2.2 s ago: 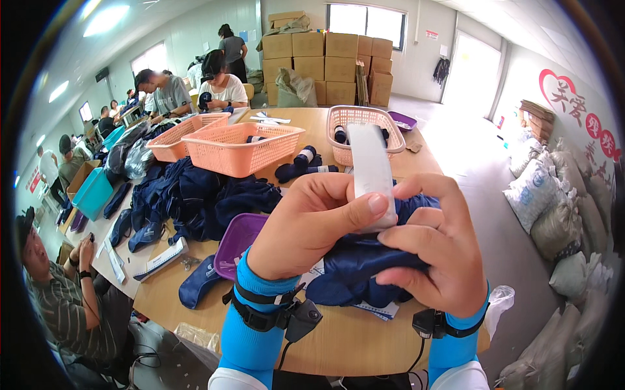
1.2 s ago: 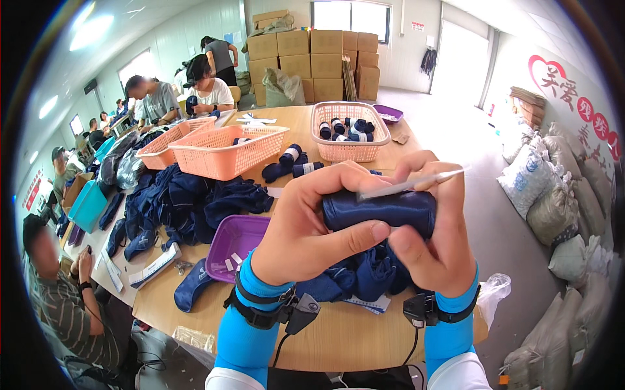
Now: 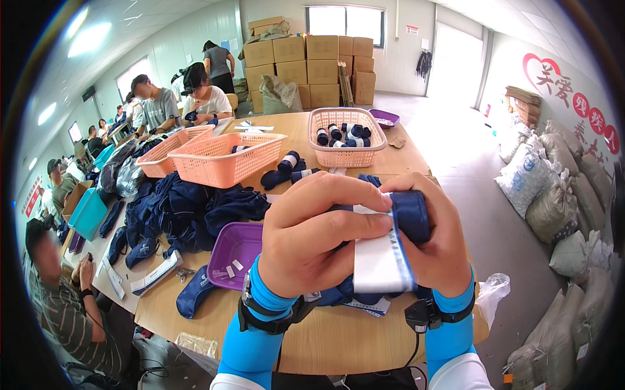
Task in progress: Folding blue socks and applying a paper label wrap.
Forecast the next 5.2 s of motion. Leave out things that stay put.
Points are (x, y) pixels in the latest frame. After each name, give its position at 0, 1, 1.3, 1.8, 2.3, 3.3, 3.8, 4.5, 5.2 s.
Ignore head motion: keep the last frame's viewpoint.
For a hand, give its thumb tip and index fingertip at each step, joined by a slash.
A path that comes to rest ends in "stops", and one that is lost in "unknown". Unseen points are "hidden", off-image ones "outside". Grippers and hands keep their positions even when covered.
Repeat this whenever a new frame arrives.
rolled navy sock bundle: (376, 218) (375, 226) (381, 237) (383, 248) (391, 250) (381, 257) (386, 251) (380, 242) (386, 239)
white paper label with blue trim: (381, 249) (381, 244) (381, 242) (386, 248) (397, 250) (385, 256) (393, 253) (387, 234) (393, 233)
left hand: (375, 235)/(383, 219) (370, 237)/(378, 221) (372, 254)/(384, 226) (390, 276)/(386, 247) (400, 285)/(392, 257) (360, 237)/(380, 242) (377, 246)/(391, 233) (375, 246)/(386, 230) (387, 242)/(394, 233)
right hand: (375, 233)/(386, 194) (370, 254)/(383, 193) (363, 267)/(393, 209) (363, 304)/(397, 208) (371, 308)/(401, 213) (368, 296)/(385, 234) (370, 284)/(394, 227) (374, 256)/(393, 218) (384, 250)/(400, 215)

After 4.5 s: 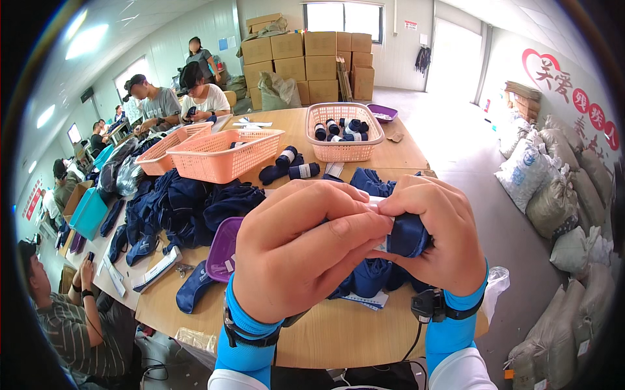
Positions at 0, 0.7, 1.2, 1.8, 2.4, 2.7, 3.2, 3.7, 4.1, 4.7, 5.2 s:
rolled navy sock bundle: (374, 232) (380, 228) (388, 220) (421, 171) (437, 159) (399, 184) (410, 232) (423, 262) (430, 265) (445, 267) (434, 246)
white paper label with blue trim: (381, 224) (387, 223) (391, 210) (426, 165) (446, 163) (416, 187) (437, 218) (439, 232) (446, 234) (462, 245) (455, 237)
left hand: (369, 236)/(379, 219) (381, 232)/(387, 222) (379, 228)/(383, 228) (394, 224)/(379, 233) (261, 192)/(278, 187) (378, 241)/(368, 167) (392, 274)/(358, 225) (405, 305)/(366, 278) (410, 312)/(400, 289) (414, 317)/(430, 283) (382, 280)/(412, 239)
right hand: (369, 247)/(387, 207) (379, 241)/(393, 204) (384, 237)/(403, 197) (420, 188)/(433, 150) (452, 185)/(462, 141) (414, 214)/(422, 164) (441, 253)/(431, 187) (458, 283)/(439, 203) (466, 292)/(455, 210) (451, 309)/(483, 228) (415, 294)/(467, 227)

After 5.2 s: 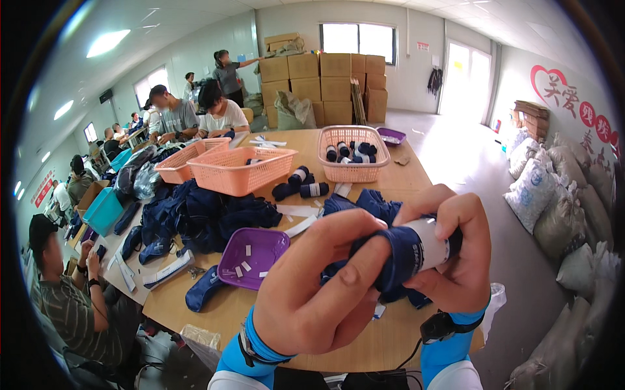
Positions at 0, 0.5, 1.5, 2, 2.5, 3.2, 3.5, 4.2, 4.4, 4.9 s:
rolled navy sock bundle: (410, 250) (411, 268) (407, 258) (408, 258) (415, 242) (263, 187) (251, 204) (231, 234) stops
white paper label with blue trim: (429, 243) (426, 256) (420, 249) (423, 247) (437, 233) (284, 194) (265, 208) (232, 234) stops
left hand: (368, 279)/(389, 242) (370, 288)/(359, 271) (354, 264)/(353, 265) (370, 266)/(357, 244) (393, 287)/(383, 213) (261, 189)/(246, 178) (225, 194)/(192, 167) outside/(457, 387) outside outside/(490, 375)
right hand: (394, 291)/(439, 235) (401, 300)/(438, 248) (386, 287)/(422, 245) (387, 289)/(426, 242) (402, 278)/(446, 212) (426, 254)/(434, 184) (445, 232)/(449, 181) (427, 192)/(442, 181) (480, 214)/(491, 213) (477, 243)/(476, 251)

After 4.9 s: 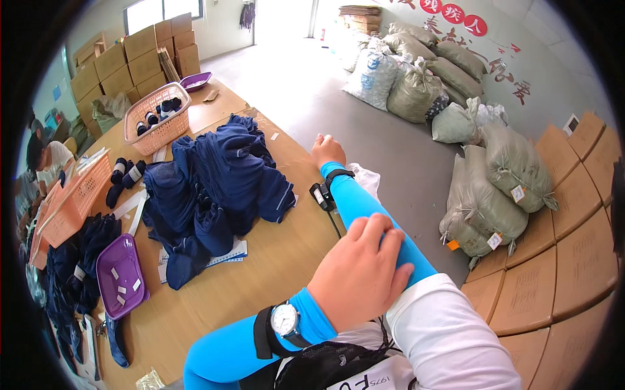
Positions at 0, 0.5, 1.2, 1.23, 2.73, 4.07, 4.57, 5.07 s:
navy ankle sock: (186, 265) (186, 265) (186, 265) (186, 265) (186, 265) (186, 265) (180, 254) (173, 240)
left hand: (405, 273)/(405, 248) (414, 312)/(412, 292) (427, 341)/(418, 307) (433, 357)/(424, 320) (442, 373)/(434, 334) (438, 321)/(418, 298) (217, 273)/(218, 254) (171, 251)/(164, 245)
right hand: (319, 133)/(323, 141) (310, 149)/(314, 153) (303, 167)/(305, 164) (306, 166)/(308, 163) (320, 162)/(317, 160) (323, 162)/(318, 164) (318, 156)/(315, 159) (315, 157)/(318, 155)

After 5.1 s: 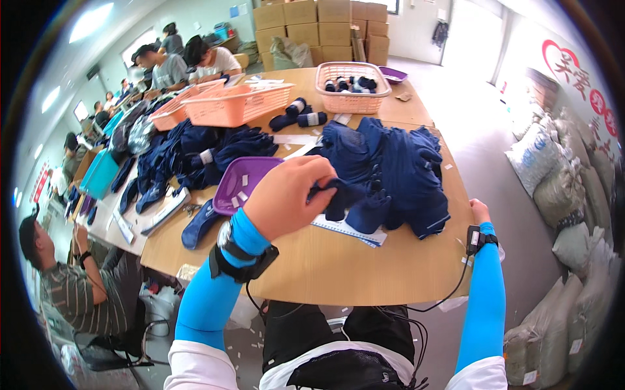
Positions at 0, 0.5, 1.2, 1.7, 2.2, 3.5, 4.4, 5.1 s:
navy ankle sock: (339, 196) (318, 264) (347, 272) (326, 258) (323, 262) (327, 267) hidden hidden
navy ankle sock: (368, 214) (368, 214) (368, 214) (368, 214) (368, 214) (381, 198) (323, 270) (325, 268)
left hand: (327, 202)/(326, 194) (317, 297)/(324, 290) (324, 277)/(313, 262) (293, 245)/(292, 228) (314, 267)/(312, 238) (322, 272)/(317, 240) (304, 253)/(298, 234) (293, 243)/(296, 235)
right hand: (463, 204)/(466, 203) (457, 164)/(452, 152) (383, 293)/(368, 271) (365, 304)/(359, 289) (362, 307)/(346, 294) (401, 164)/(408, 167) (359, 276)/(368, 278) (353, 249)/(352, 241)

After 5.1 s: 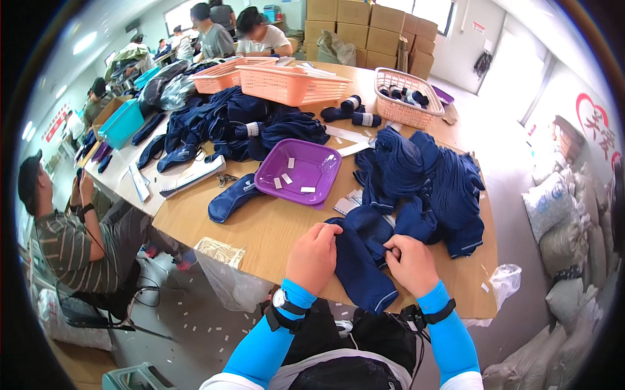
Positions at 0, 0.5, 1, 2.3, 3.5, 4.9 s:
navy ankle sock: (358, 268) (356, 268) (360, 267) (360, 268) (359, 271) (407, 318)
navy ankle sock: (373, 231) (436, 177) (439, 190) stops
left hand: (333, 237)/(338, 230) (334, 243)/(339, 233) (332, 239)/(343, 225) (338, 250)/(334, 225) (353, 258)/(341, 226) (372, 330)/(386, 329)
right hand: (387, 255)/(388, 247) (435, 218)/(436, 194) (396, 303)/(393, 291) (377, 320)/(368, 295) (383, 316)/(377, 309) (439, 324)/(400, 292)

